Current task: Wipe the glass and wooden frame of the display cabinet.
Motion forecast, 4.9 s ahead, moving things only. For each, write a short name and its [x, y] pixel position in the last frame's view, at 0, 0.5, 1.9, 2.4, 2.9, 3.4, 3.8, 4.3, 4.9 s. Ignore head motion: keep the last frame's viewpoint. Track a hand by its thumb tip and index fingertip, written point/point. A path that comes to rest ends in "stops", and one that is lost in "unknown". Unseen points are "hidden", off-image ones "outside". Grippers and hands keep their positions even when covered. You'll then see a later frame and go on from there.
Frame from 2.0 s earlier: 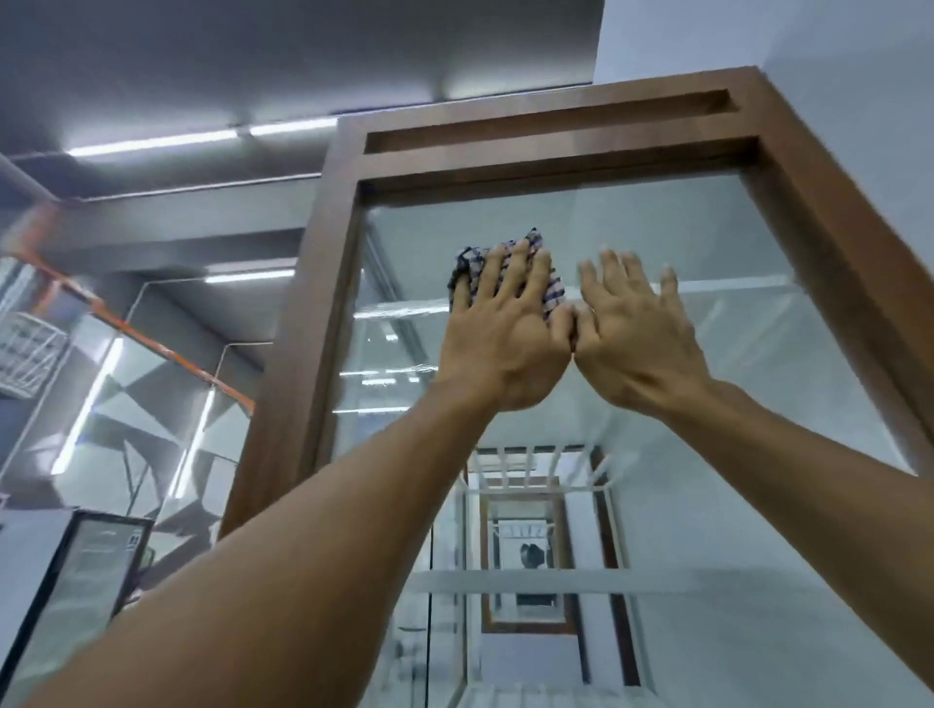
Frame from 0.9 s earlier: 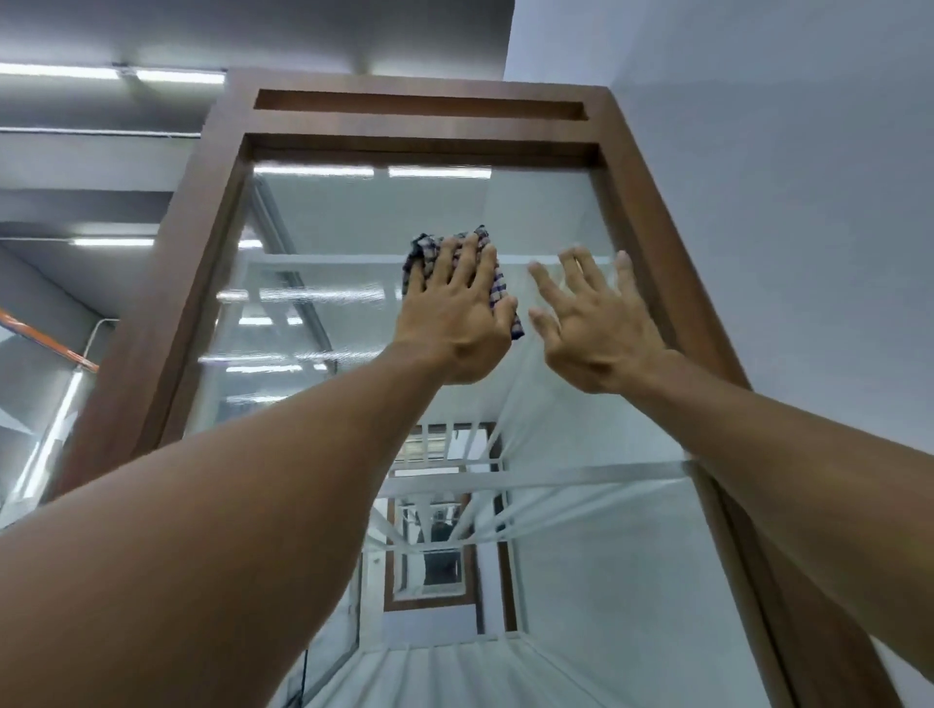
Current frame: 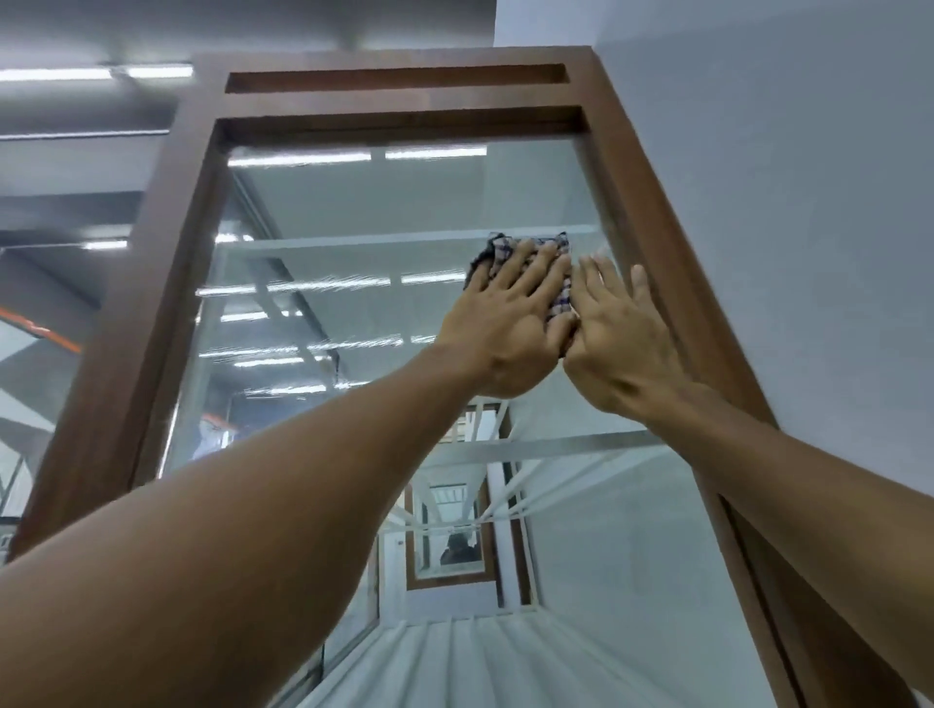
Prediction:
blue and white checkered rag: [522, 273] [255, 283] [599, 328] [315, 342] [313, 360] [578, 330] [605, 413] [314, 408] [385, 416]
left hand: [570, 304]/[562, 246] [299, 292]/[278, 238] [655, 366]/[646, 298] [362, 361]/[350, 294] [367, 377]/[346, 308] [642, 361]/[616, 293] [660, 457]/[650, 374] [367, 435]/[356, 354] [451, 445]/[420, 363]
right hand: [574, 313]/[575, 255] [338, 301]/[362, 245] [665, 361]/[670, 294] [388, 382]/[406, 313] [409, 400]/[412, 331] [656, 389]/[662, 324] [671, 418]/[675, 350] [389, 447]/[400, 371] [471, 455]/[468, 382]

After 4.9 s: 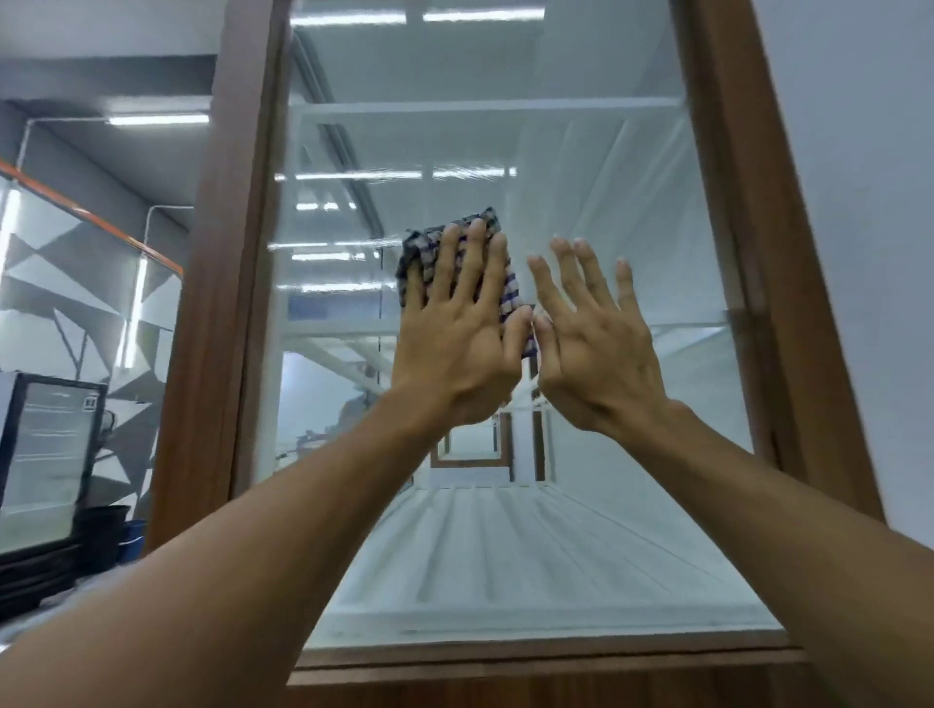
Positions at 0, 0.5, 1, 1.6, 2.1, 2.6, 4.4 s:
blue and white checkered rag: [461, 277] [691, 280] [585, 334] [314, 258] [438, 337] [654, 338] [715, 582]
left hand: [521, 305]/[494, 230] [750, 313]/[734, 240] [639, 369]/[629, 291] [364, 278]/[340, 210] [488, 367]/[466, 292] [712, 375]/[699, 294] [748, 676]/[790, 608]
right hand: [539, 314]/[536, 252] [769, 348]/[785, 276] [675, 358]/[688, 298] [413, 306]/[421, 234] [505, 365]/[501, 303] [734, 404]/[754, 330] [801, 652]/[867, 581]

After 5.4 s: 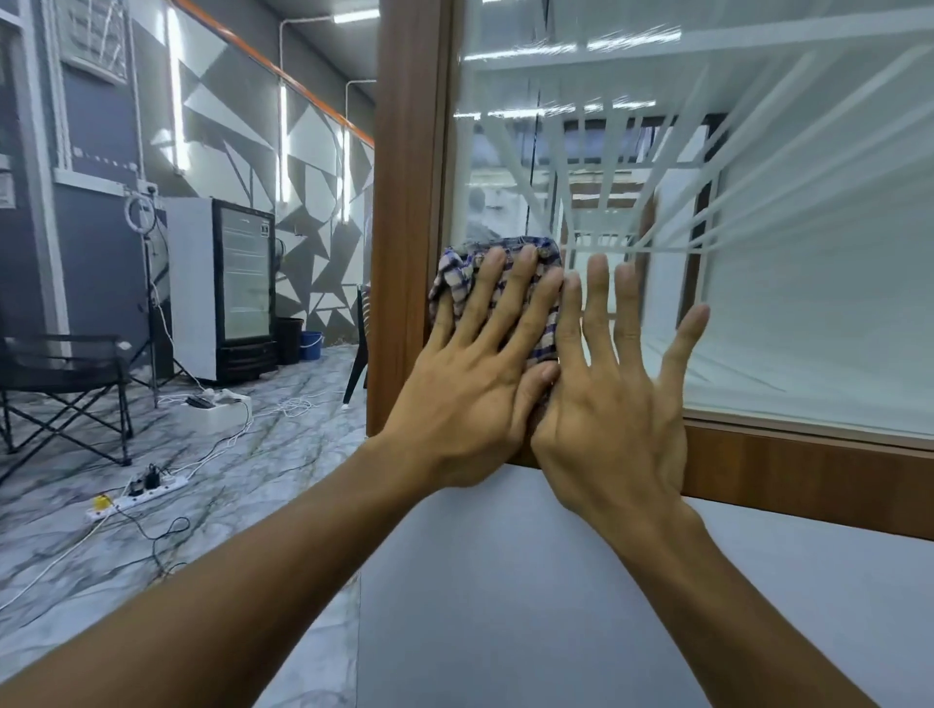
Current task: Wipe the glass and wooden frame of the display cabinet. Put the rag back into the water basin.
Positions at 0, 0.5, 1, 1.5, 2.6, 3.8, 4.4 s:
blue and white checkered rag: [496, 299] [497, 272] outside outside outside [95, 261] [237, 280]
left hand: [543, 352]/[540, 269] [558, 322]/[538, 225] outside outside outside [105, 260]/[76, 266] [241, 285]/[229, 279]
right hand: [558, 362]/[580, 270] [576, 353]/[578, 248] outside outside outside [172, 271]/[190, 294] [271, 288]/[276, 300]

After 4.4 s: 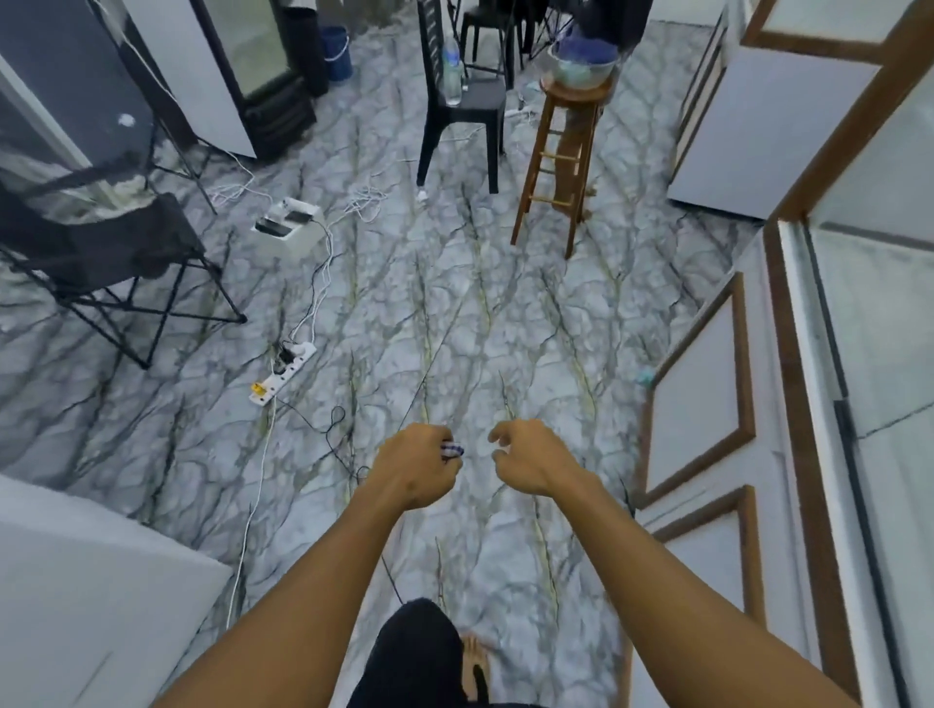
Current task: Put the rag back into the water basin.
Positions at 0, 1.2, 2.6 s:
blue and white checkered rag: [448, 451] [539, 113] [582, 62]
left hand: [453, 453]/[443, 464] [543, 116]/[538, 117] [582, 66]/[582, 64]
right hand: [499, 452]/[493, 436] [555, 119]/[551, 123] [586, 58]/[588, 55]

